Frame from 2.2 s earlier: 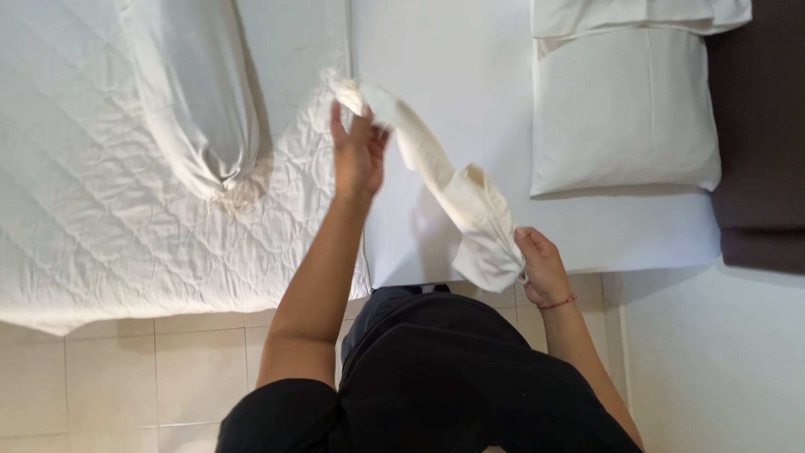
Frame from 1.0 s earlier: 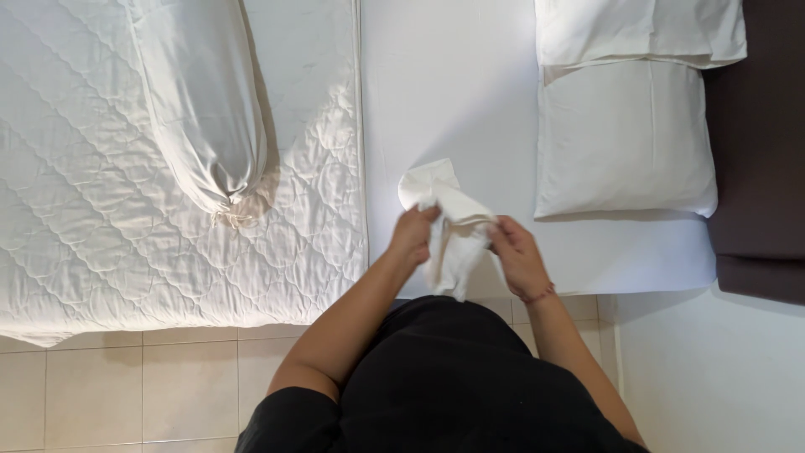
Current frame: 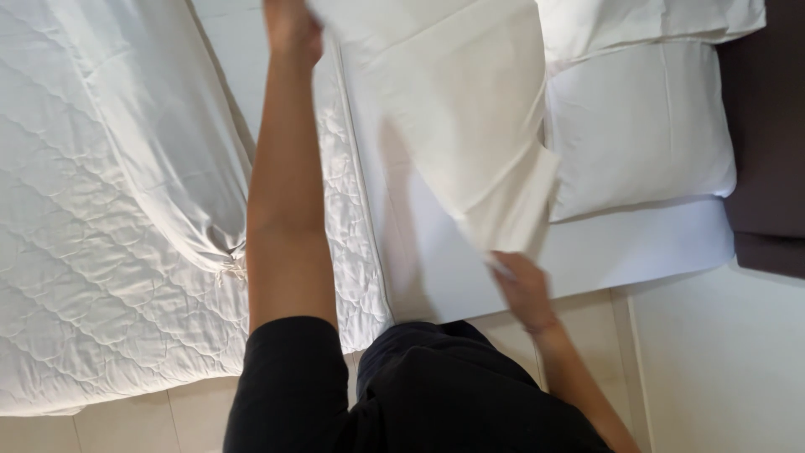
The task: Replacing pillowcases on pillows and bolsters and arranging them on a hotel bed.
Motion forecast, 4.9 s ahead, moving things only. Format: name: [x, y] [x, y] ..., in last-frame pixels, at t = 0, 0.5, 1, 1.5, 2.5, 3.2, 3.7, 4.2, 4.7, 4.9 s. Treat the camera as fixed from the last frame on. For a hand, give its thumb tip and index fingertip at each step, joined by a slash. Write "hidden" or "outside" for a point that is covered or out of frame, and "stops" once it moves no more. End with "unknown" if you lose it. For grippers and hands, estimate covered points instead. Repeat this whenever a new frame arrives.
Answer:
white bolster pillowcase: [453, 94] [410, 135] [401, 153] outside stops
black and gold patterned bolster: hidden hidden hidden outside outside outside outside outside [544, 385] [592, 384]
left hand: outside [387, 229]/[374, 229] [409, 275]/[403, 279] [422, 381]/[412, 377] outside outside outside outside outside outside
right hand: [493, 267]/[493, 253] [480, 251]/[480, 245] [503, 216]/[509, 216] [515, 298]/[511, 289] outside outside outside outside outside outside

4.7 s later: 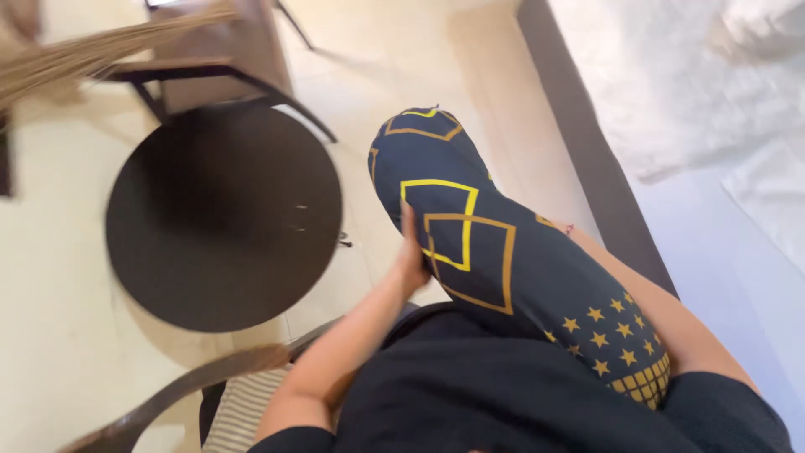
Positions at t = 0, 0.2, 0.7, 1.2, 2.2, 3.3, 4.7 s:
white bolster pillowcase: [774, 201] [774, 201] [774, 201] [774, 201] [779, 117] outside outside
black and gold patterned bolster: [553, 296] [560, 347] [581, 364] [608, 416] [590, 369] [675, 365] [643, 322]
left hand: [406, 198]/[446, 202] [435, 117]/[452, 131] [677, 227]/[653, 223] [711, 138]/[704, 135] [687, 161]/[683, 160] [694, 124]/[702, 111] outside
right hand: [509, 186]/[498, 176] [533, 247]/[522, 224] [628, 262]/[612, 241] [736, 286]/[725, 275] [781, 212]/[773, 221] outside/[797, 205] outside

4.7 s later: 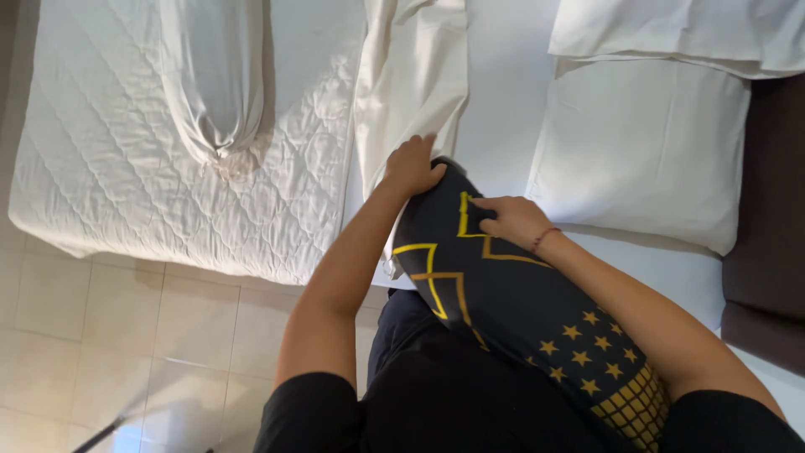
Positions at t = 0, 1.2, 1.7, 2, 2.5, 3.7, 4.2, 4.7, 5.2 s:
white bolster pillowcase: [413, 82] [391, 86] [374, 111] [391, 101] [380, 115] [386, 90] [382, 123] [389, 119] [406, 124]
black and gold patterned bolster: [553, 321] [533, 303] [534, 282] [544, 276] [526, 290] [490, 296] [514, 283] [514, 289] [526, 297]
left hand: [444, 169]/[430, 139] [376, 192]/[381, 170] [350, 237]/[319, 216] [409, 250]/[400, 256] [404, 200]/[364, 163] [373, 191]/[357, 160] [471, 231]/[465, 229] [459, 190]/[460, 186] [424, 230]/[425, 200]
right hand: [485, 222]/[474, 200] [459, 197]/[454, 172] [461, 178]/[454, 145] [477, 161]/[475, 130] [468, 167]/[473, 135] [448, 283]/[466, 229] [443, 280]/[448, 257] [443, 295]/[448, 237] [473, 284]/[489, 229]

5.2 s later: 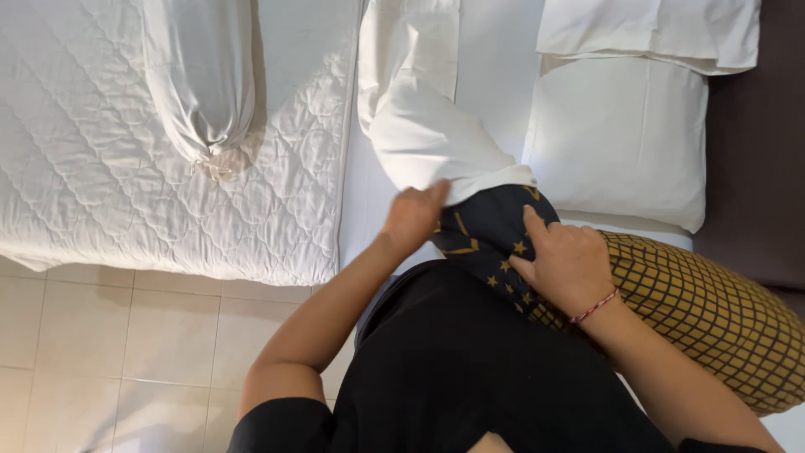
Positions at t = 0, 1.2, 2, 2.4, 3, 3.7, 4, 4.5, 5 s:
white bolster pillowcase: [421, 120] [388, 117] [381, 106] [408, 103] [410, 113] [427, 84] [424, 91] [402, 107] [393, 77]
black and gold patterned bolster: [566, 271] [488, 195] [496, 189] [504, 192] [491, 182] [493, 182] [459, 174] [436, 195] [455, 162]
left hand: [451, 219]/[452, 189] [443, 182]/[432, 159] [420, 175]/[406, 156] [480, 181]/[486, 155] [443, 218]/[432, 225] [509, 149]/[505, 144] [411, 209]/[409, 200] [419, 218]/[409, 190] [424, 145]/[424, 123]
right hand: [511, 264]/[526, 210] [454, 240]/[481, 184] [513, 171]/[506, 156] [529, 160]/[521, 157] [528, 161]/[523, 165] [511, 136]/[518, 131] [437, 213]/[438, 193] [477, 253]/[481, 234] [510, 190]/[514, 177]

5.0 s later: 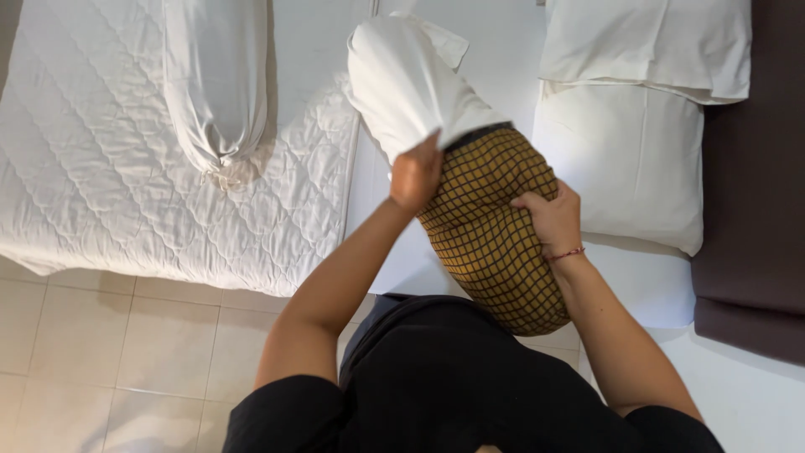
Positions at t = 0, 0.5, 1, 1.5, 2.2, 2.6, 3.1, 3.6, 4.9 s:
white bolster pillowcase: [409, 86] [384, 109] [430, 122] [422, 147] [400, 114] [406, 135] [389, 121] [396, 96] [440, 81]
black and gold patterned bolster: [465, 170] [442, 216] [477, 214] [486, 222] [483, 196] [461, 189] [463, 191] [467, 198] [497, 179]
left hand: [435, 152]/[436, 131] [469, 154]/[465, 143] [412, 199]/[408, 189] [420, 235]/[419, 223] [538, 158]/[530, 155] [447, 250]/[441, 230] [449, 219]/[419, 189] [473, 160]/[492, 142] [545, 139]/[541, 138]
right hand: [519, 199]/[523, 186] [466, 254]/[488, 239] [516, 241]/[521, 232] [538, 240]/[540, 221] [537, 196]/[537, 196] [469, 259]/[518, 216] [509, 219]/[512, 196] [508, 207]/[502, 195] [524, 173]/[540, 150]

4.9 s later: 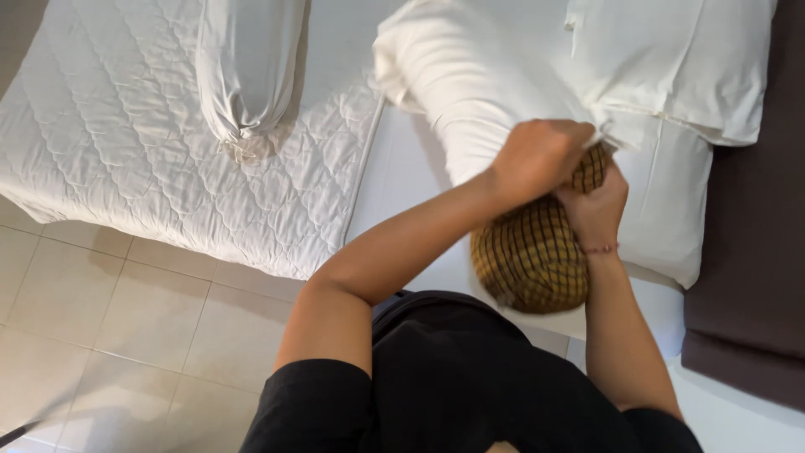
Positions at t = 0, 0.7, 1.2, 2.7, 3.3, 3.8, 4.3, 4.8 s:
white bolster pillowcase: [478, 82] [464, 120] [460, 104] [475, 139] [379, 167] [387, 196] [390, 193] [376, 205]
black and gold patterned bolster: [522, 182] [471, 175] [465, 164] [488, 189] [418, 196] [425, 216] [428, 217] [417, 224]
left hand: [577, 148]/[573, 146] [440, 233]/[431, 195] [434, 200]/[442, 171] [462, 264]/[448, 264] [577, 268]/[556, 270] [311, 201]/[320, 224] [282, 158]/[284, 177] [257, 126]/[270, 134]
right hand: [550, 179]/[568, 159] [469, 253]/[477, 235] [479, 250]/[482, 245] [530, 234]/[530, 222] [560, 226]/[562, 230] [542, 251]/[551, 259] [502, 281]/[500, 280] [544, 236]/[536, 245]

